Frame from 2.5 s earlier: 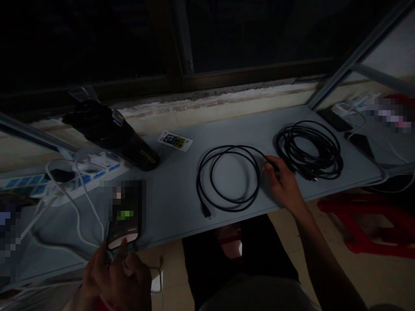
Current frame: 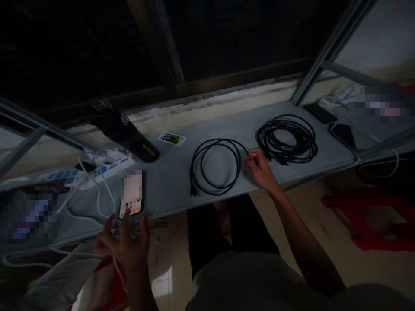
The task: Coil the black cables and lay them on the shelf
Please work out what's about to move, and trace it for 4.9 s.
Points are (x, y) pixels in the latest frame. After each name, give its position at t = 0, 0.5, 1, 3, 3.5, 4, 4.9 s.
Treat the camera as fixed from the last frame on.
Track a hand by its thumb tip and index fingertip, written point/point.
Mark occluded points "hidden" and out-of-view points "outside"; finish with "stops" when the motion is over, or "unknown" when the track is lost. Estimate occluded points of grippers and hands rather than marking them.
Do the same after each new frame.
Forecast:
short black cable coil: (217, 167) (217, 167) (217, 168) (225, 166) stops
left hand: (147, 215)/(131, 214) (148, 203)/(131, 195) (146, 212)/(132, 208) unknown
right hand: (244, 158)/(247, 156) (244, 158)/(249, 156) (243, 159)/(250, 156) (249, 166)/(253, 172) (236, 175)/(237, 172) (236, 172)/(238, 172) (235, 169)/(239, 171)

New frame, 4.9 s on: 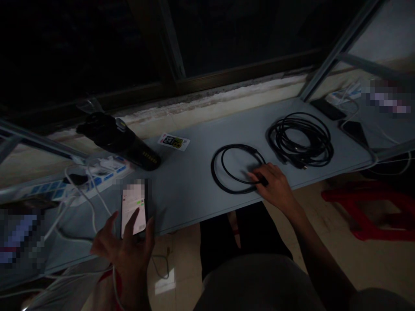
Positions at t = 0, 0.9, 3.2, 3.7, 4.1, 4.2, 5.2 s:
short black cable coil: (238, 169) (239, 169) (233, 166) (233, 163) stops
right hand: (249, 176)/(253, 177) (249, 176)/(254, 177) (249, 185)/(245, 182) (240, 187)/(232, 180) (244, 182)/(232, 172) (242, 181)/(232, 172) (239, 181)/(231, 174)

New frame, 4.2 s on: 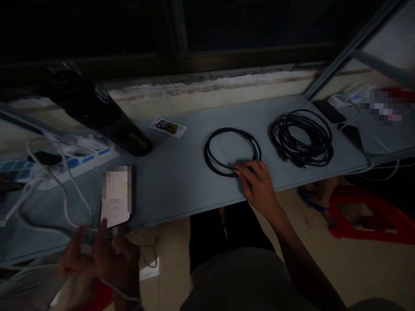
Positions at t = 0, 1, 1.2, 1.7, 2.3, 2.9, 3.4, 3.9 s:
short black cable coil: (232, 153) (234, 154) (234, 154) (234, 154) (235, 154) (234, 153) (235, 154) (248, 171)
left hand: (125, 232)/(109, 220) (136, 209)/(127, 201) (140, 206)/(127, 196) (136, 203)/(118, 192) (135, 207)/(127, 195) (135, 201)/(116, 191) (133, 205)/(113, 192) (234, 191)/(235, 186)
right hand: (240, 175)/(230, 165) (237, 175)/(229, 167) (237, 175)/(230, 167) (237, 175)/(231, 167) (238, 175)/(231, 168) (238, 175)/(230, 167) (238, 175)/(231, 167) (227, 220)/(219, 193)

